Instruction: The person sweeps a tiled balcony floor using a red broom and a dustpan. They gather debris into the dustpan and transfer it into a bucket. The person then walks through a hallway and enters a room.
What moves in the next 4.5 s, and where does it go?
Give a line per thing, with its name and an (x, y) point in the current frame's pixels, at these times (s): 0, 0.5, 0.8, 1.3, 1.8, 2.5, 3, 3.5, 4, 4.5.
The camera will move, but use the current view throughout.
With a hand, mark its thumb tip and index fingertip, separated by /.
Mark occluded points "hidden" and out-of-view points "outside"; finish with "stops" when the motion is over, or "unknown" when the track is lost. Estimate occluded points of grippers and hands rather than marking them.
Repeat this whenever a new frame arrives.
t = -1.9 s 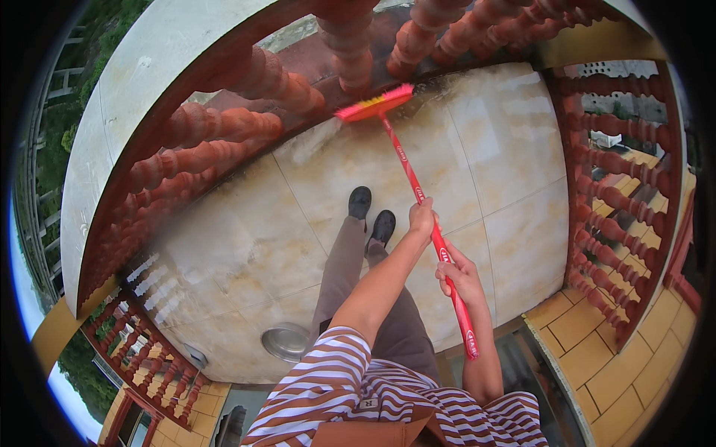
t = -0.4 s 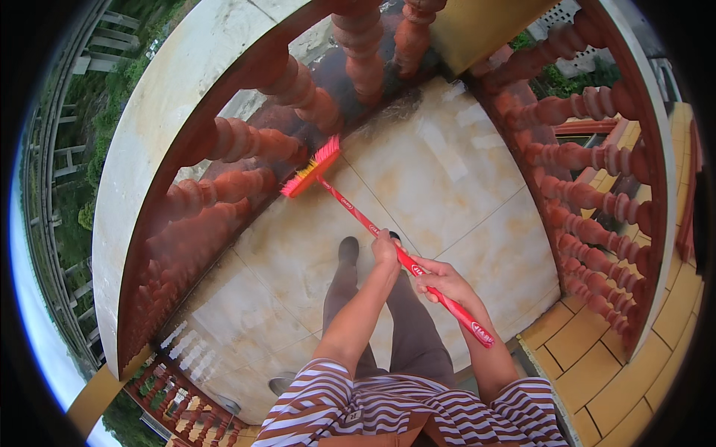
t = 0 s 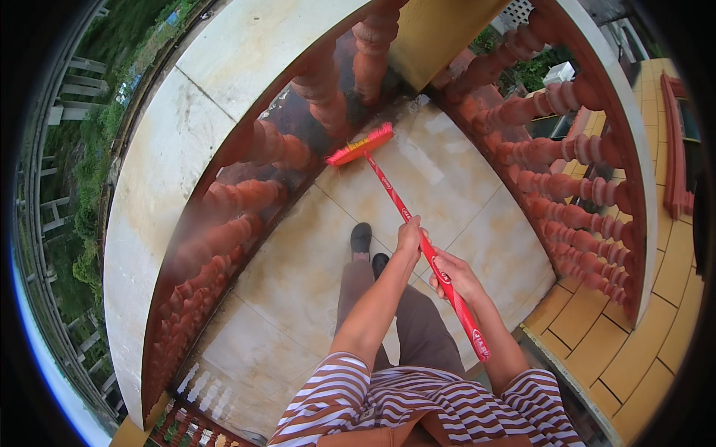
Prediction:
red long-handled broom: (398, 203) (447, 145) (405, 167) (381, 188) (412, 149) (402, 152) (265, 302) (236, 359) (213, 405) (188, 409)
left hand: (416, 215)/(420, 224) (442, 213)/(441, 209) (446, 265)/(448, 257) (422, 283)/(425, 270) (353, 263)/(386, 244) (393, 260)/(389, 272) (296, 416)/(304, 422) (225, 414)/(237, 420) outside (182, 427)/(188, 432)
right hand: (436, 256)/(427, 252) (429, 158)/(424, 162) (389, 192)/(390, 196) (368, 218)/(372, 211) (400, 165)/(402, 163) (402, 161)/(400, 167) (285, 293)/(288, 292) (255, 341)/(256, 341) (234, 387)/(235, 386) (198, 395)/(198, 395)

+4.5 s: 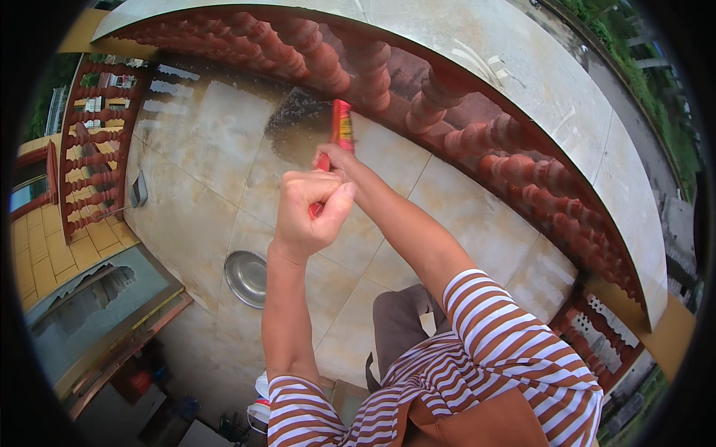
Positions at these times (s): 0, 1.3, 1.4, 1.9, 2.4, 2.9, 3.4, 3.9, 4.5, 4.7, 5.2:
red long-handled broom: (326, 160) (237, 113) (216, 96) (222, 115) (172, 118) (139, 102) (123, 146) (113, 165) (123, 105) (127, 100) (109, 135)
dark long-handled metal dustpan: (138, 190) (138, 190) (138, 190) (138, 190) (138, 190) (138, 190) (138, 190) (135, 191) (125, 159) (126, 146) (129, 142)
left hand: (354, 195)/(333, 217) (238, 243)/(244, 241) (234, 246)/(240, 245) (226, 256)/(232, 256) (174, 253)/(178, 253) (134, 223)/(138, 224) (106, 225)/(104, 230) (99, 207)/(100, 211) (89, 147)/(89, 153) (91, 137)/(91, 143) (92, 143)/(92, 148)
right hand: (317, 152)/(322, 156) (254, 122)/(259, 118) (227, 100)/(232, 98) (242, 121)/(248, 116) (177, 121)/(184, 116) (141, 107)/(146, 100) (123, 155)/(128, 150) (111, 178)/(116, 172) (117, 118)/(124, 113) (121, 112)/(129, 107) (103, 153)/(110, 148)

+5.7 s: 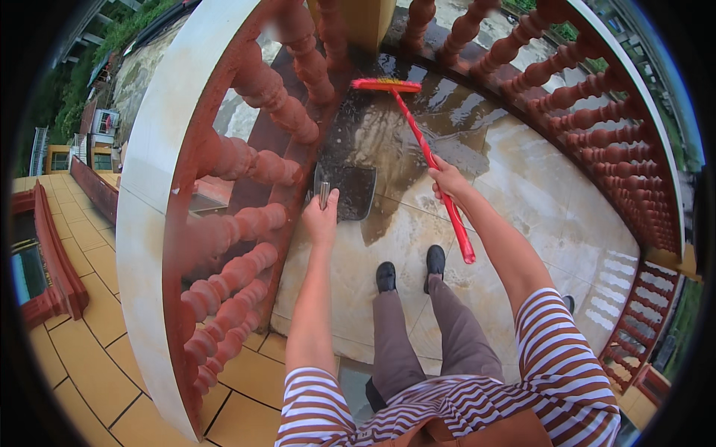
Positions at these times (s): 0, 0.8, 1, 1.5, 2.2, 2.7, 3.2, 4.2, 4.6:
red long-handled broom: (421, 140) (416, 163) (404, 184) (455, 257) (545, 349) (540, 379) (532, 395) (524, 418) (519, 427)
dark long-handled metal dustpan: (346, 192) (348, 189) (348, 189) (358, 194) (508, 212) (578, 278) (575, 329) (566, 400) (567, 402)
left hand: (336, 190)/(330, 205) (338, 192)/(333, 205) (337, 198)/(332, 209) (356, 244)/(347, 258) (543, 284)/(528, 295) (616, 307)/(611, 304) (625, 344)/(626, 339) (613, 414)/(617, 407) (597, 433)/(601, 427)
right hand: (432, 173)/(433, 158) (436, 204)/(434, 188) (414, 218)/(416, 198) (484, 341)/(483, 321) (529, 388)/(533, 377) (523, 405)/(524, 398) (515, 418)/(511, 414) (523, 423)/(515, 422) (516, 437)/(510, 434)

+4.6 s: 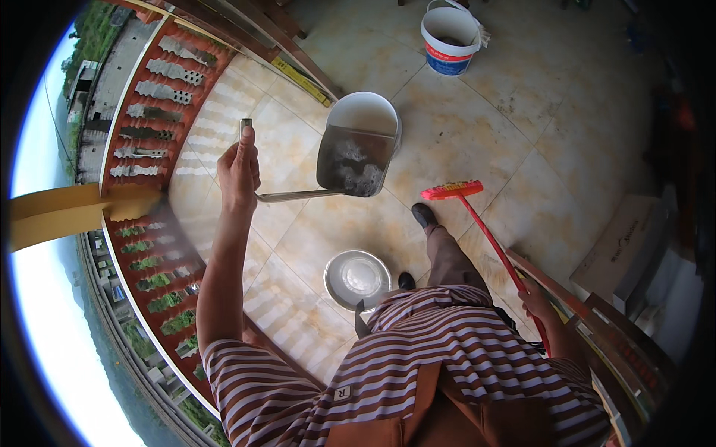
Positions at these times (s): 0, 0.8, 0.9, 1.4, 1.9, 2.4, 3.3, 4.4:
red long-handled broom: (497, 246) (502, 208) (497, 203) (432, 215) (341, 333) (378, 428) (483, 431) (534, 422)
dark long-handled metal dustpan: (355, 162) (353, 148) (352, 150) (348, 220) (379, 375) (484, 398) (507, 377) (522, 357)
left hand: (249, 127)/(245, 162) (275, 21)/(264, 46) (268, 38)/(266, 66) (318, 335)/(326, 339) (406, 433)/(418, 432) (485, 433)/(489, 429) (527, 412)/(529, 411) (530, 395)/(529, 395)
right hand: (521, 295)/(520, 280) (538, 245)/(534, 233) (538, 240)/(535, 232) (494, 220)/(502, 218) (364, 311)/(371, 302) (364, 421)/(361, 416) (466, 440)/(462, 437) (523, 432)/(524, 429)

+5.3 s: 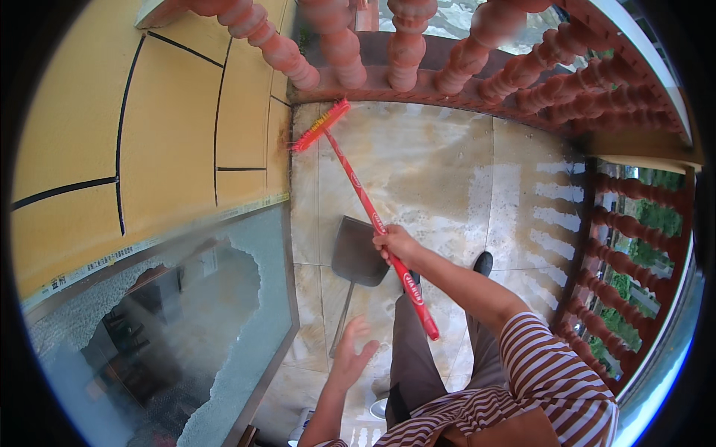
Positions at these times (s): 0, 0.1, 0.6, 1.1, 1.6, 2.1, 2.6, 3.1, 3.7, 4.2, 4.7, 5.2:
red long-handled broom: (360, 192) (339, 202) (301, 207) (354, 205) (371, 207) (489, 210) (511, 205) (486, 232) (520, 229) (472, 219) (581, 214) (589, 220)
dark long-handled metal dustpan: (359, 253) (359, 253) (359, 253) (359, 253) (359, 253) (359, 253) (359, 253) (359, 253) (366, 256) (366, 257) (376, 251) (453, 197)
left hand: (380, 350)/(359, 319) (390, 348)/(362, 315) (274, 328)/(261, 310) (329, 336)/(313, 315) (367, 331)/(352, 311) (467, 323)/(464, 319) (532, 313)/(528, 310) (487, 341)/(480, 338) (333, 344)/(326, 356) (338, 335)/(328, 350) (354, 315)/(342, 332) (467, 237)/(451, 253)
right hand: (373, 243)/(374, 241) (342, 255)/(345, 252) (276, 245)/(278, 246) (331, 247)/(334, 249) (355, 239)/(361, 239) (466, 232)/(469, 237) (506, 234)/(504, 218) (502, 261)/(493, 239) (542, 264)/(536, 241) (507, 236)/(501, 225) (606, 235)/(601, 226) (602, 245)/(598, 240)

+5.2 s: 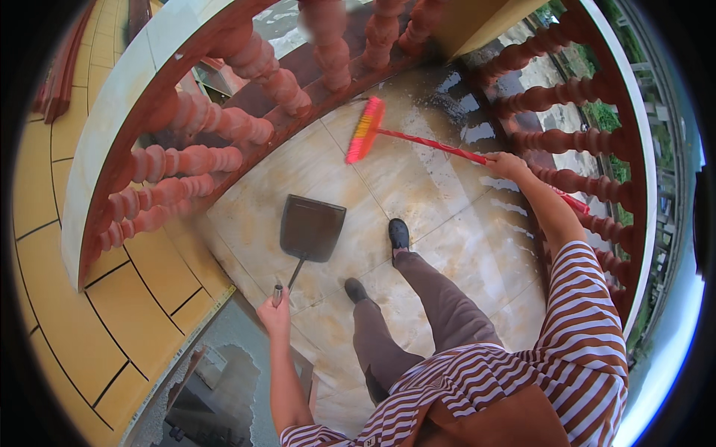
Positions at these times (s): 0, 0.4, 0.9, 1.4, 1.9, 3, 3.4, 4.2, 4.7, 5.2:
red long-handled broom: (453, 150) (500, 232) (478, 192) (522, 225) (470, 135) (453, 99) (439, 150) (432, 364) (375, 391) (356, 415)
dark long-handled metal dustpan: (311, 228) (349, 170) (377, 143) (396, 119) (415, 108) (412, 97) (412, 96) (469, 169) (497, 308) (472, 397)
left hand: (285, 288)/(282, 305) (326, 199)/(312, 215) (371, 132)/(351, 139) (419, 80)/(400, 86) (454, 68)/(435, 70) (464, 70)/(445, 79) (444, 82)/(426, 90) (511, 200)/(486, 196) (547, 361)/(545, 352) (502, 442)/(507, 437)
right hand: (486, 164)/(483, 158) (518, 300)/(517, 294) (476, 254)/(477, 247) (513, 248)/(512, 245) (458, 136)/(459, 137) (442, 120)/(448, 119) (433, 217)/(442, 206) (395, 392)/(401, 382) (348, 396)/(350, 390) (340, 415)/(339, 410)

